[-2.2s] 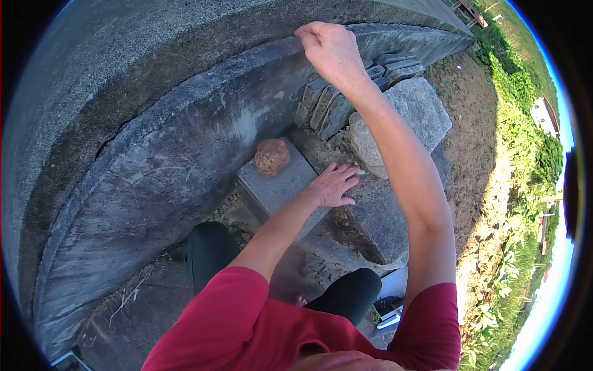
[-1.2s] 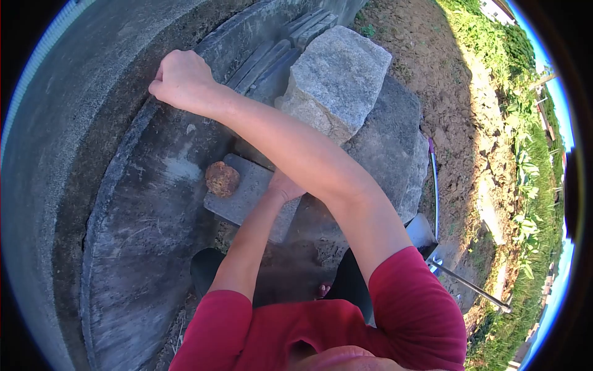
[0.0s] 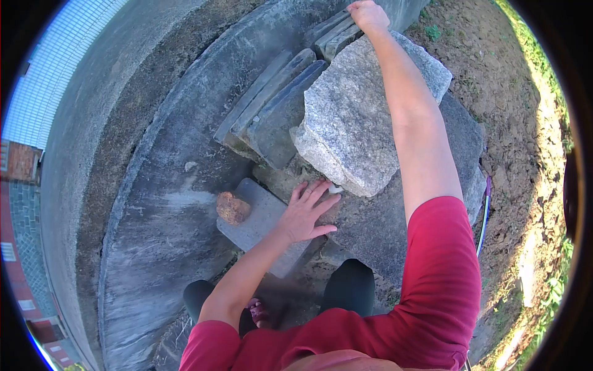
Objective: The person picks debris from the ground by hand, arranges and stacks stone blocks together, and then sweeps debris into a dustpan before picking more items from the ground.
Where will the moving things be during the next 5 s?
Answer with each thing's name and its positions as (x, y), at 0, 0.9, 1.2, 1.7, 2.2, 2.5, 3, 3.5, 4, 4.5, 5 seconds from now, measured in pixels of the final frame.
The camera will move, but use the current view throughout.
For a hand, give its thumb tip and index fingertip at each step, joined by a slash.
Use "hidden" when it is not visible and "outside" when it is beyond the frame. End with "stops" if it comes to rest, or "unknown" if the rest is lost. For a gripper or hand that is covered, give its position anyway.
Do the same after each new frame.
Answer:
right hand: (352, 8)/(352, 9) (400, 5)/(397, 15) (495, 226)/(489, 236) (461, 315)/(458, 312) (464, 232)/(465, 225) (427, 158)/(428, 156) (421, 154)/(422, 155) (435, 152)/(431, 149) (415, 152)/(416, 151) (422, 153)/(418, 150) (410, 161)/(410, 159)

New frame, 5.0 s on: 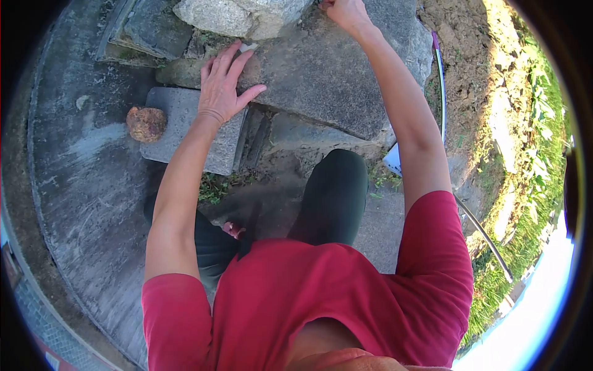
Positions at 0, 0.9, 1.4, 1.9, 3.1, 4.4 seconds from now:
left hand: (263, 85)/(251, 51) (252, 75)/(246, 50) (247, 72)/(244, 50) (219, 70)/(223, 48) (222, 70)/(229, 50) (232, 68)/(224, 53)
right hand: (332, 5)/(331, 5) (326, 8)/(333, 8) (347, 21)/(334, 20) (422, 124)/(418, 114) (485, 222)/(491, 214) unknown

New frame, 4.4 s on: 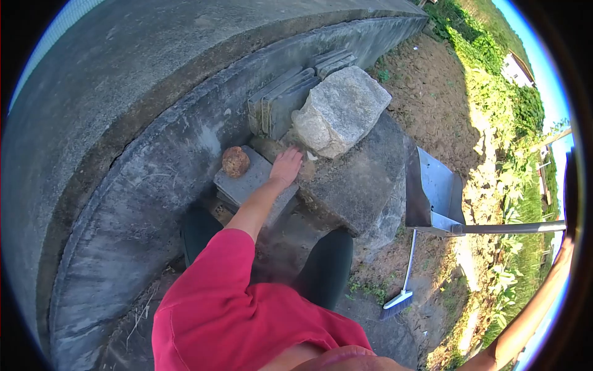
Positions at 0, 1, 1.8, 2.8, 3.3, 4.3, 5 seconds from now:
metal dustpan with long handle: (434, 193) (112, 68) (118, 73) stops
left hand: (301, 164)/(300, 153) (283, 206)/(295, 189) (285, 205)/(297, 189) (299, 192)/(309, 171) stops

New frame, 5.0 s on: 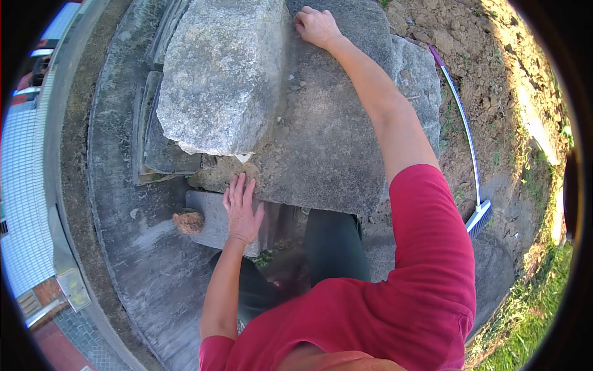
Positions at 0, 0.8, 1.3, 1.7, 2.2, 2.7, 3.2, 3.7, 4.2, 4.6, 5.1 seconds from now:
right hand: (298, 24)/(299, 21) (303, 26)/(299, 23) (310, 24)/(298, 22) (310, 24)/(300, 23) (308, 20)/(302, 19) (300, 31)/(301, 29) (301, 30)/(303, 29) (311, 28)/(311, 27) (306, 27)/(311, 22) (306, 19)/(307, 18) (307, 24)/(309, 23)

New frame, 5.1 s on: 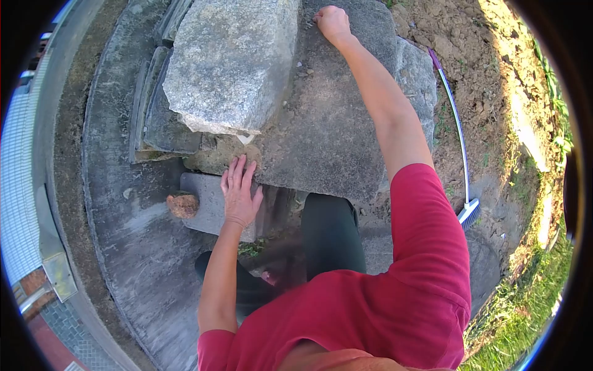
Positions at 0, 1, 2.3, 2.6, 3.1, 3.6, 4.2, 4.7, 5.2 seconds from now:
right hand: (316, 17)/(318, 16) (306, 19)/(312, 14) outside outside outside outside outside outside outside

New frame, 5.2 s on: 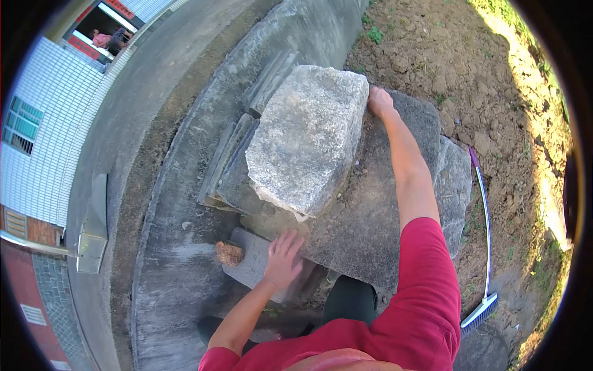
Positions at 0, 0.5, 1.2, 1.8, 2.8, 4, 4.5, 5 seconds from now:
left hand: (301, 263)/(301, 239) (301, 263)/(301, 239) (297, 266)/(296, 244) (295, 266)/(295, 246) (296, 261)/(294, 241) (273, 221)/(263, 202) (268, 214)/(263, 194) (261, 225)/(257, 208)
right hand: (369, 97)/(368, 97) (370, 99)/(373, 99) (380, 153)/(377, 154) (337, 187)/(333, 188) (139, 188)/(148, 175) (364, 239)/(369, 237) stops

